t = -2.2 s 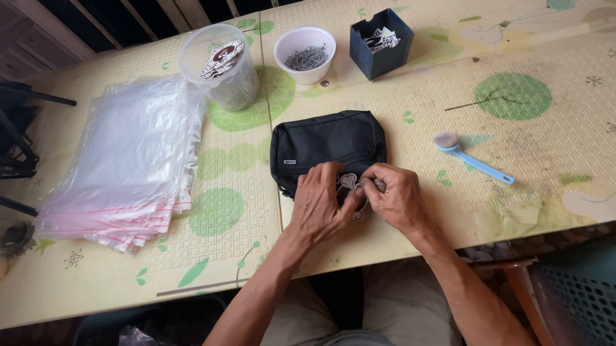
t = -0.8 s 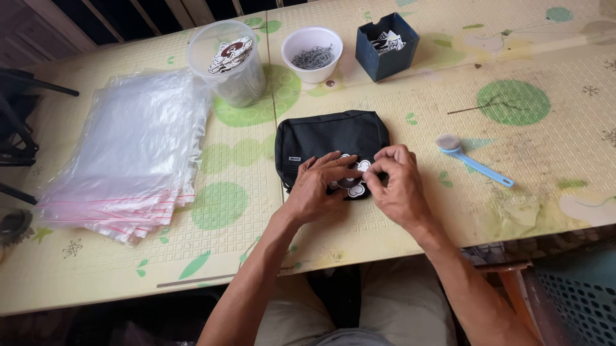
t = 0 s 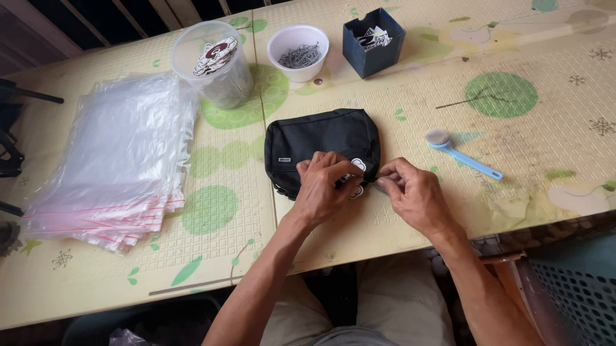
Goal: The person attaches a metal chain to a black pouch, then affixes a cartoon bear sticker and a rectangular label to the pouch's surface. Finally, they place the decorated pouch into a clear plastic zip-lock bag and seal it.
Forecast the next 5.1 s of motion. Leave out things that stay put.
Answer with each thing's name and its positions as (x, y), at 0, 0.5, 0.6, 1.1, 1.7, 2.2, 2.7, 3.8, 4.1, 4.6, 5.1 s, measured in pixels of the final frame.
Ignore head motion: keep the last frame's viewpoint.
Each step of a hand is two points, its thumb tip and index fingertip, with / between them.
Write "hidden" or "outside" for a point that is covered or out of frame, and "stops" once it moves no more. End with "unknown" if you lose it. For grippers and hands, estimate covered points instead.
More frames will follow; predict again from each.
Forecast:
metal ball chain: (379, 187) (386, 196) (386, 195) (388, 199) (371, 183) (370, 176) (365, 184) (366, 181) (370, 181) (380, 190) (375, 191)
left hand: (358, 184)/(362, 177) (363, 182)/(363, 177) (365, 182)/(363, 177) (363, 181)/(364, 177) (359, 179)/(359, 177) (356, 173)/(355, 179) (352, 175)/(357, 178) (359, 178)/(365, 172) (364, 180)/(364, 176) (361, 175)/(360, 179) (359, 170)/(361, 173)
right hand: (382, 179)/(381, 174) (392, 183)/(392, 176) (390, 187)/(392, 180) (396, 194)/(392, 182) (372, 187)/(372, 182) (370, 180)/(374, 165) (368, 187)/(370, 192) (368, 187)/(367, 189) (367, 185)/(366, 188) (375, 194)/(382, 185) (379, 197)/(383, 199)

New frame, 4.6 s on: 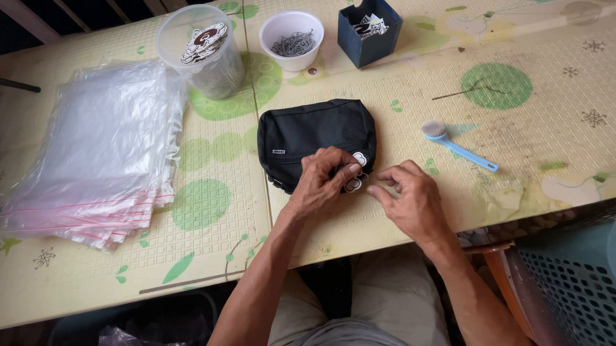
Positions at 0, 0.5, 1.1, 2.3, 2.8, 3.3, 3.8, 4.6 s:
cartoon bear tag: (352, 171) (354, 173) (356, 175) (353, 162) (352, 160) stops
metal ball chain: (376, 183) (372, 184) (372, 172) (371, 177) (373, 169) (359, 211) (352, 187) (355, 168)
right hand: (371, 187)/(379, 178) (376, 191)/(379, 192) (363, 177)/(359, 168) (370, 184)/(371, 178) (363, 207)/(357, 197) (363, 182)/(354, 187) (356, 172)/(355, 176) (359, 166)/(356, 167)

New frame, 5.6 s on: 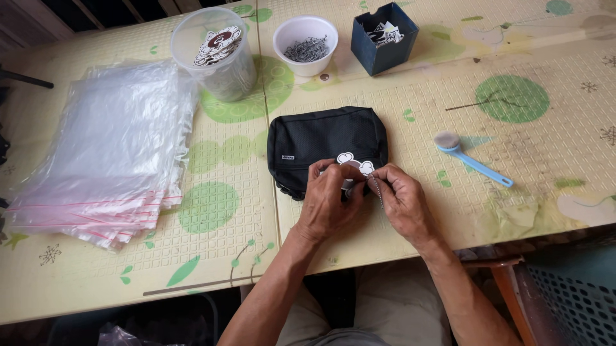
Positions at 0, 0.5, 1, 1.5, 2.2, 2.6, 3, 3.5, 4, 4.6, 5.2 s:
black zippered pouch: (327, 150) (327, 150) (328, 149) (328, 150) (328, 151) (327, 155) (322, 171) (319, 175) stops
cartoon bear tag: (352, 172) (354, 166) (357, 167) (356, 168) (354, 168) (348, 168) (352, 175) (343, 183) stops
metal ball chain: (378, 191) (370, 169) (374, 173) (377, 173) (375, 180) (367, 182) (368, 196) stops
left hand: (359, 183)/(358, 176) (349, 182)/(353, 166) (362, 184)/(358, 178) (359, 175)/(355, 176) (350, 176)/(349, 177) (304, 171)/(286, 159) (292, 201)/(283, 189) (283, 187)/(272, 188) (280, 183)/(267, 189) stops
right hand: (373, 176)/(366, 182) (373, 179)/(371, 183) (376, 185)/(371, 185) (378, 184)/(372, 185) (377, 190)/(372, 195) (356, 188)/(360, 167) (347, 198)/(355, 175) (372, 126)/(377, 114) (388, 15)/outside (389, 17)/(389, 14) outside

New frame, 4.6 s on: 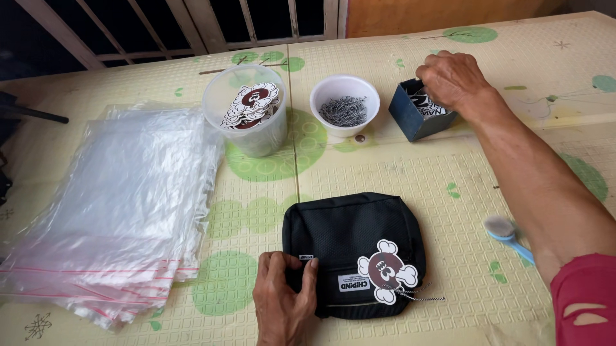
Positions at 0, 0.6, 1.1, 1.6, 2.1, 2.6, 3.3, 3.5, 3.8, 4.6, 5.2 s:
rectangular NAWRI label: hidden (436, 64) (423, 166) (351, 214) (343, 214) (342, 211) (347, 215) (348, 216) (347, 223) (354, 237) (348, 222)
left hand: (312, 262)/(298, 269) (314, 262)/(297, 270) (319, 270)/(295, 259) (343, 212)/(344, 199) (338, 215)/(339, 203) (338, 212)/(338, 202) (338, 214)/(340, 204) (339, 216)/(341, 208) (342, 224)/(344, 217) (346, 221)/(339, 206) (339, 216)/(341, 205)
right hand: (431, 82)/(431, 79) (474, 62)/(458, 59) (432, 176)/(429, 183) (364, 216)/(368, 228) (354, 210)/(355, 210) (359, 206)/(353, 198) (356, 215)/(348, 207) (355, 216)/(346, 208) (354, 219)/(344, 208) (350, 241)/(363, 170) (361, 227)/(361, 212)

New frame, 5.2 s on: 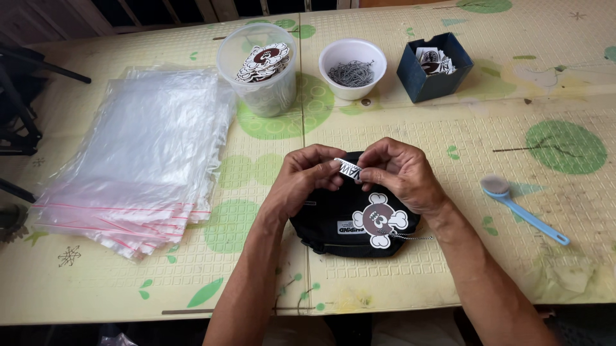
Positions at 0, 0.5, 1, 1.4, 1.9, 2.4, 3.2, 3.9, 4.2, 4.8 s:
rectangular NAWRI label: (348, 169) (351, 170) (350, 168) (350, 166) (350, 163) (348, 158) (347, 174) (340, 189) stops
left hand: (340, 162)/(343, 155) (340, 162)/(347, 160) (333, 159)/(339, 155) (334, 160)/(340, 156) (341, 171)/(343, 162) (337, 170)/(336, 157) (334, 184)/(335, 167) (313, 161)/(308, 152) stops
right hand: (360, 174)/(361, 160) (356, 172)/(355, 160) (353, 182)/(352, 161) (358, 177)/(356, 159) (357, 172)/(354, 157) (355, 179)/(357, 148) (357, 177)/(356, 167) (350, 196)/(355, 184) (347, 200)/(349, 175) (385, 162)/(382, 153)

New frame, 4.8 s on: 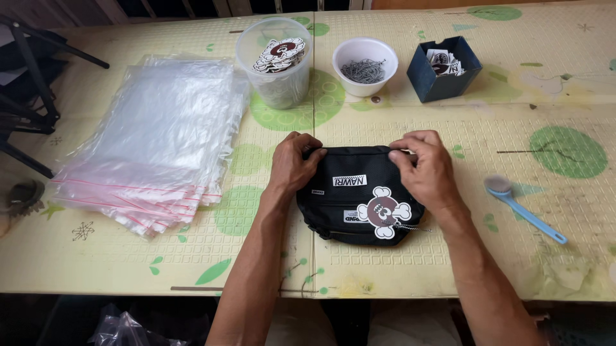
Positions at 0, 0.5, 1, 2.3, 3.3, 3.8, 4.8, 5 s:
black zippered pouch: (359, 195) (359, 193) (360, 193) (361, 193) (371, 193) (402, 190) (412, 201) (407, 205)
cartoon bear tag: (383, 211) (383, 211) (383, 211) (383, 211) (390, 211) (418, 211) (430, 225) (413, 233)
metal ball chain: (412, 228) (412, 228) (412, 228) (412, 228) (417, 227) (446, 229) (456, 246) hidden
rectangular NAWRI label: (349, 180) (349, 180) (349, 180) (349, 180) (357, 179) (388, 176) (401, 187) (398, 190)
clear zip-lock bag: hidden hidden hidden (165, 136) (209, 181) (274, 190) (282, 191) (282, 191)
left hand: (323, 153)/(320, 146) (323, 151)/(319, 145) (323, 151)/(319, 145) (292, 138)/(288, 131) (240, 150)/(232, 151) (304, 187)/(289, 177) (323, 146)/(345, 127) (331, 146)/(331, 141)
right hand: (393, 155)/(391, 146) (419, 179)/(424, 156) (416, 181)/(418, 163) (420, 181)/(420, 163) (429, 180)/(429, 161) (463, 187)/(463, 166) (460, 210)/(480, 192) (407, 227)/(422, 200)

